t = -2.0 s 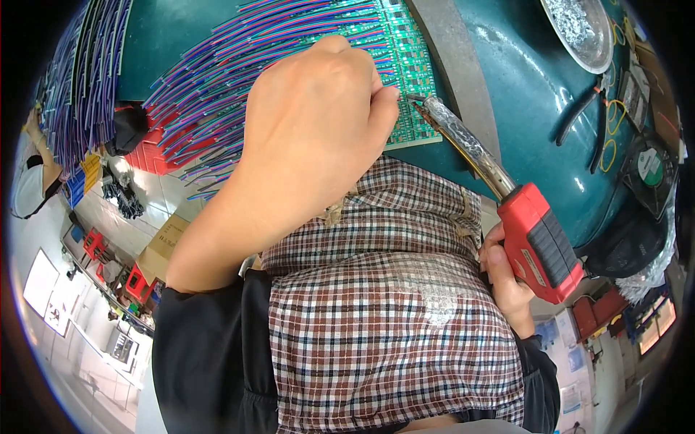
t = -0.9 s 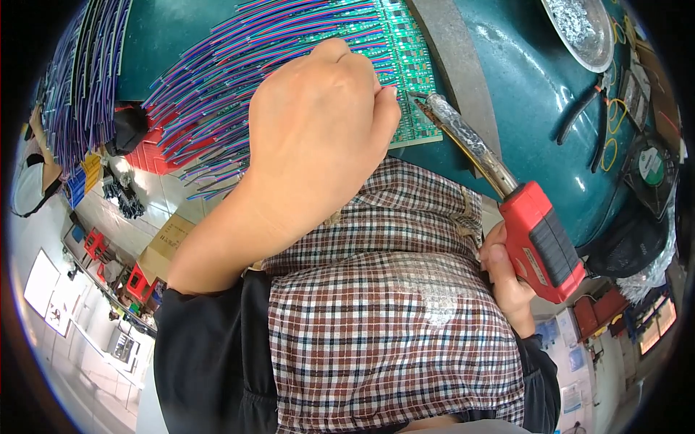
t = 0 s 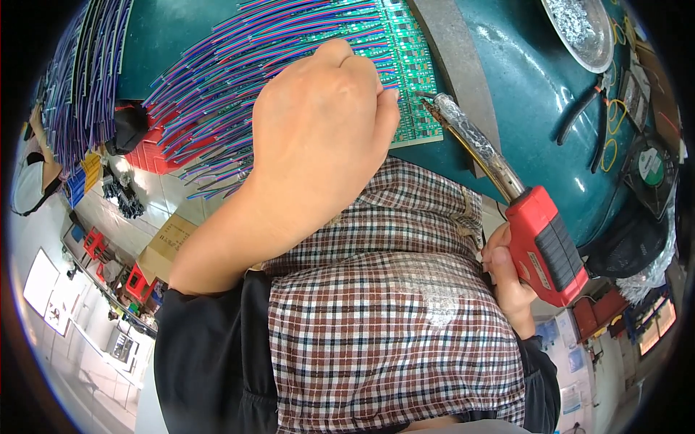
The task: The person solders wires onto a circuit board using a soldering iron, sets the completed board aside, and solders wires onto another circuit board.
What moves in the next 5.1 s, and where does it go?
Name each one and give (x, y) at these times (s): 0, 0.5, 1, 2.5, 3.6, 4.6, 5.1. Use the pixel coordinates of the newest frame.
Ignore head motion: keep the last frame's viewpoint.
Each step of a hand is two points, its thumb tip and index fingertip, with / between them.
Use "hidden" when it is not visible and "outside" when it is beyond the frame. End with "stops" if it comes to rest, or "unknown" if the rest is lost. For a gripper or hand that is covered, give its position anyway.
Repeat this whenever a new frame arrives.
red soldering gun: (529, 212) (534, 210) (530, 212) (511, 197) (518, 204) (519, 204) (514, 207)
left hand: (387, 92)/(360, 100) (383, 92)/(355, 98) outside (371, 94)/(351, 97) (377, 96)/(355, 98) (371, 96)/(348, 97) (370, 96)/(347, 98)

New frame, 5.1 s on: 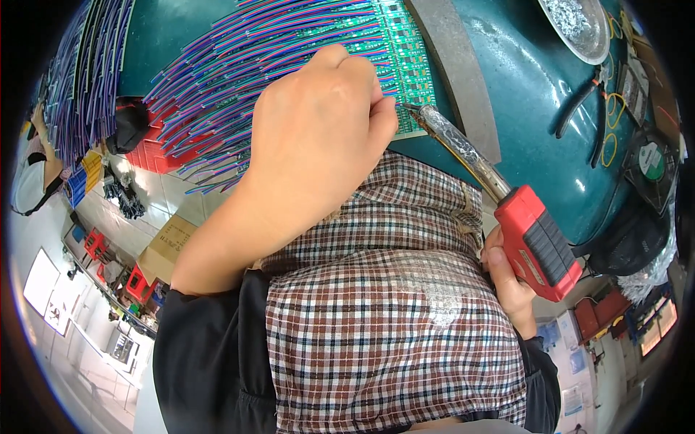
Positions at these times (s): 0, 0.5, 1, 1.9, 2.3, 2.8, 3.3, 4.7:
multicolored ribbon wire: hidden hidden hidden outside (338, 7) (378, 104) (391, 100) (412, 113)
left hand: (379, 98)/(356, 99) (372, 91)/(352, 90) (381, 100)/(360, 98) outside outside (371, 112)/(356, 111) (376, 102)/(358, 107) (395, 113)/(375, 115)
right hand: (484, 249)/(488, 239) (482, 245)/(486, 239) (488, 249)/(494, 227) (483, 244)/(487, 223) (480, 243)/(488, 217) (482, 247)/(486, 218) (481, 244)/(482, 228) (489, 255)/(491, 245)

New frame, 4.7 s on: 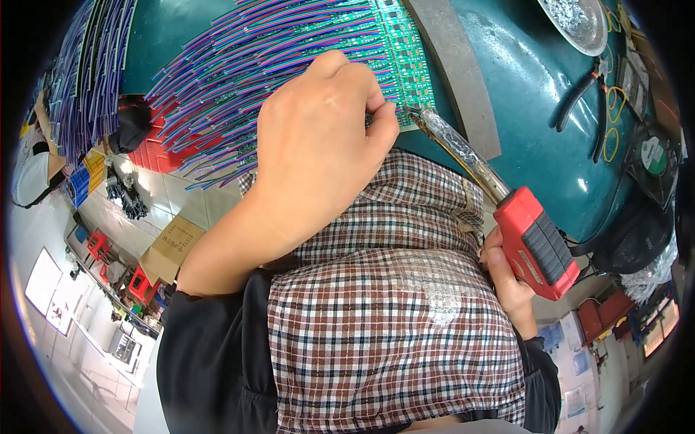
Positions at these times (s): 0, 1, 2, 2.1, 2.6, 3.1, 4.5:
multicolored ribbon wire: (397, 104) (381, 98) (335, 104) (335, 104) (335, 104) hidden hidden
multicolored ribbon wire: hidden hidden hidden hidden hidden (329, 106) (376, 107)
left hand: (382, 107)/(362, 108) (366, 103)/(347, 104) outside outside outside (353, 92)/(335, 91) (363, 112)/(345, 114)
right hand: (485, 251)/(487, 241) (476, 246)/(478, 236) (489, 248)/(494, 229) (487, 248)/(492, 229) (480, 243)/(486, 223) (480, 243)/(483, 222) (474, 248)/(474, 235)

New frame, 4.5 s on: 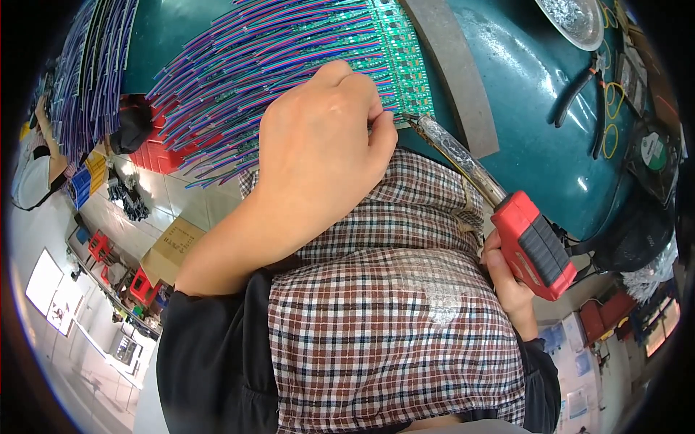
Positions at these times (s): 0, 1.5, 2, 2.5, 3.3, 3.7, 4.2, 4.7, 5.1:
red soldering gun: (515, 214) (520, 222) (517, 222) (520, 222) (556, 218) (574, 101) (538, 65) (559, 88) (557, 81)
green circuit board with many wires: (337, 53) (337, 53) (337, 53) (337, 53) (337, 53) (337, 53) (324, 83) (329, 97) hidden
gray metal bar: (460, 60) (460, 60) (460, 60) (460, 60) (460, 60) (467, 59) (534, 48) stops
multicolored ribbon wire: (394, 114) (397, 116) (399, 122) hidden hidden (349, 141) hidden hidden hidden
left hand: (379, 117)/(361, 120) (383, 123)/(363, 125) (389, 122)/(369, 126) (389, 122)/(369, 126) (388, 124)/(370, 126) (342, 71)/(323, 43) (353, 53)/outside (348, 70)/(294, 19) unknown
right hand: (484, 253)/(485, 241) (480, 264)/(484, 242) (481, 265)/(485, 239) (486, 261)/(489, 240) (506, 248)/(510, 238) (504, 146)/(548, 122) (489, 100)/(545, 90) (517, 117)/(562, 111) (519, 118)/(564, 110)

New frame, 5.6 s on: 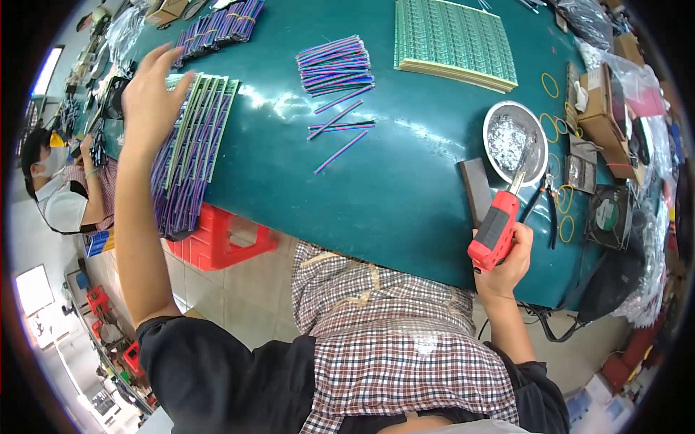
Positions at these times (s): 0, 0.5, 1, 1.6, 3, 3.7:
red soldering gun: (505, 205) (495, 202) (503, 195) (527, 198) (498, 191) (489, 248)
green circuit board panel: (454, 39) (455, 41) (396, 201) (416, 200) (432, 212) (432, 212)
gray metal bar: (476, 190) (476, 190) (476, 190) (473, 198) (455, 186) (455, 186)
multicolored ribbon wire: (341, 152) (341, 152) (341, 152) (341, 152) (377, 193) (337, 189)
left hand: (188, 78)/(179, 53) (405, 67)/(417, 46) (320, 257)/(337, 241) (397, 270)/(413, 261) (374, 192)/(365, 187) (360, 182)/(346, 184)
right hand: (476, 232)/(507, 221) (470, 230)/(502, 220) (472, 226)/(507, 213) (479, 231)/(519, 214) (470, 232)/(502, 209) (451, 301)/(457, 283)

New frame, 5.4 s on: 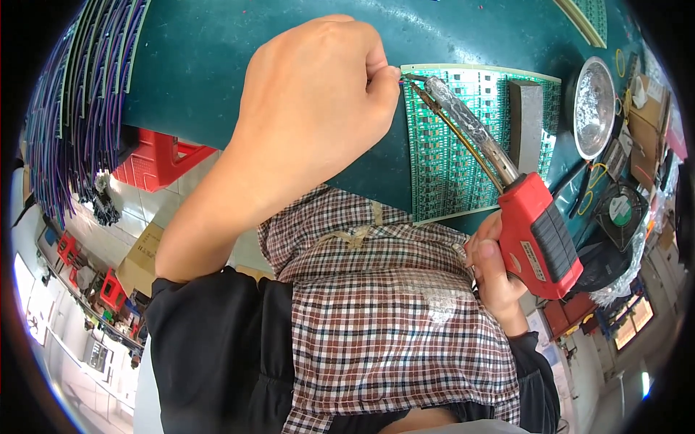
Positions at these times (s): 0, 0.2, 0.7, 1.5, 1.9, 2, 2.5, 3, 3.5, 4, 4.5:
red soldering gun: (523, 200) (520, 198) (525, 203) (524, 204) (532, 205) (526, 205) (520, 204) (537, 207) (548, 217) (552, 218) (520, 208)
multicolored ribbon wire: (402, 80) (398, 82) (398, 79) (398, 80) (386, 81) (382, 81) (366, 83) stops
multicolored ribbon wire: hidden hidden hidden hidden hidden hidden hidden hidden hidden outside (395, 95)
left hand: (383, 67)/(354, 74) (381, 69)/(352, 76) (381, 68)/(353, 75) (381, 68)/(355, 76) (381, 69)/(355, 77) (381, 69)/(355, 77) (384, 70)/(357, 77) (382, 71)/(357, 76) outside outside (378, 84)/(357, 86)
right hand: (476, 240)/(485, 233) (473, 241)/(483, 234) (475, 243)/(485, 225) (475, 244)/(483, 232) (477, 246)/(487, 235) (475, 246)/(486, 235) (474, 245)/(485, 236) (480, 248)/(488, 233) (495, 251)/(501, 235) (498, 252)/(505, 235) (471, 252)/(483, 227)

